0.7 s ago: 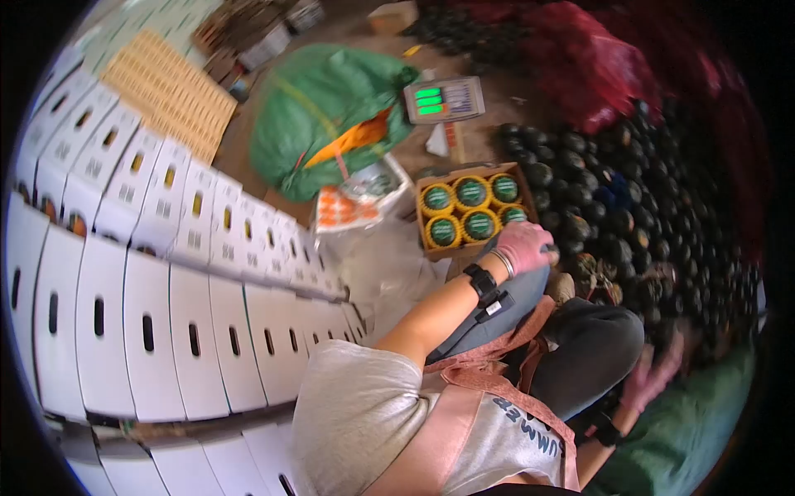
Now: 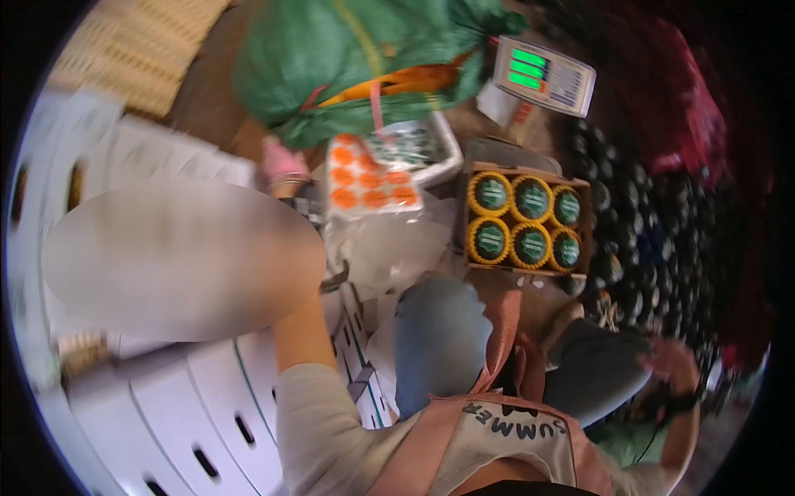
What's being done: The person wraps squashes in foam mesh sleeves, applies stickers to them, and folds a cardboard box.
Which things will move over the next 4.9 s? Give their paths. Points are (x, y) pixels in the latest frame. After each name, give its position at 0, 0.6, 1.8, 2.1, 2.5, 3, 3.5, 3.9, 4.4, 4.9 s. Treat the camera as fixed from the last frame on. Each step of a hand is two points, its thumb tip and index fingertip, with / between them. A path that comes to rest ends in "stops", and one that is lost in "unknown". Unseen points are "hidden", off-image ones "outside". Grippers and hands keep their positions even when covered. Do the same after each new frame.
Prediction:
large green woven sack: (366, 56) (358, 44) (377, 21) (357, 1) outside (427, 29) stops
white printed cardboard box lid: hidden (266, 119) (294, 108) (281, 83) (304, 70) hidden hidden (685, 435) (601, 465) (651, 369)
left hand: (294, 148)/(284, 150) (320, 89)/(304, 83) (320, 126)/(312, 109) (335, 82)/(335, 66) (312, 26)/(312, 29) unknown
right hand: (637, 362)/(657, 331) (365, 107)/(363, 77) outside outside outside unknown

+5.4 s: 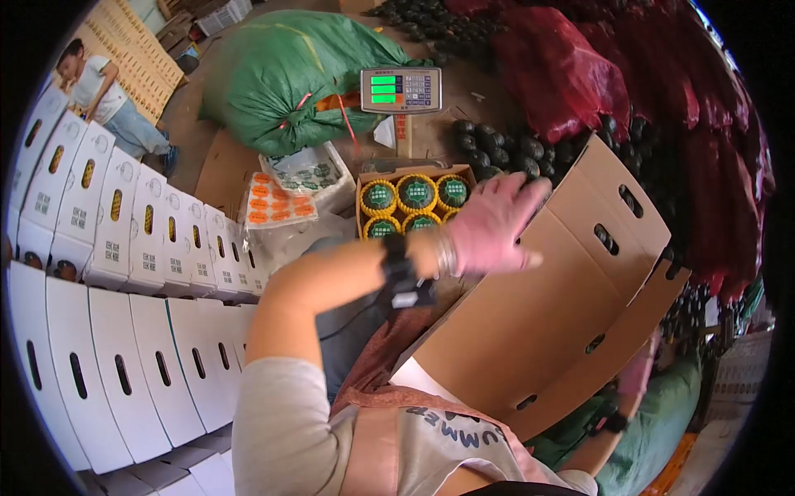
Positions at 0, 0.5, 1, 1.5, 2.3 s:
white printed cardboard box lid: (547, 310) (547, 288) (535, 304) (504, 324) (629, 279)
left hand: (536, 258)/(552, 203) (538, 204)/(543, 172) (539, 199)/(550, 184) (508, 234)/(534, 206) (479, 199)/(503, 179)
right hand: (650, 344)/(650, 328) (643, 306)/(639, 282) (634, 278)/(650, 259) (592, 292)/(606, 250) (686, 362)/(692, 333)

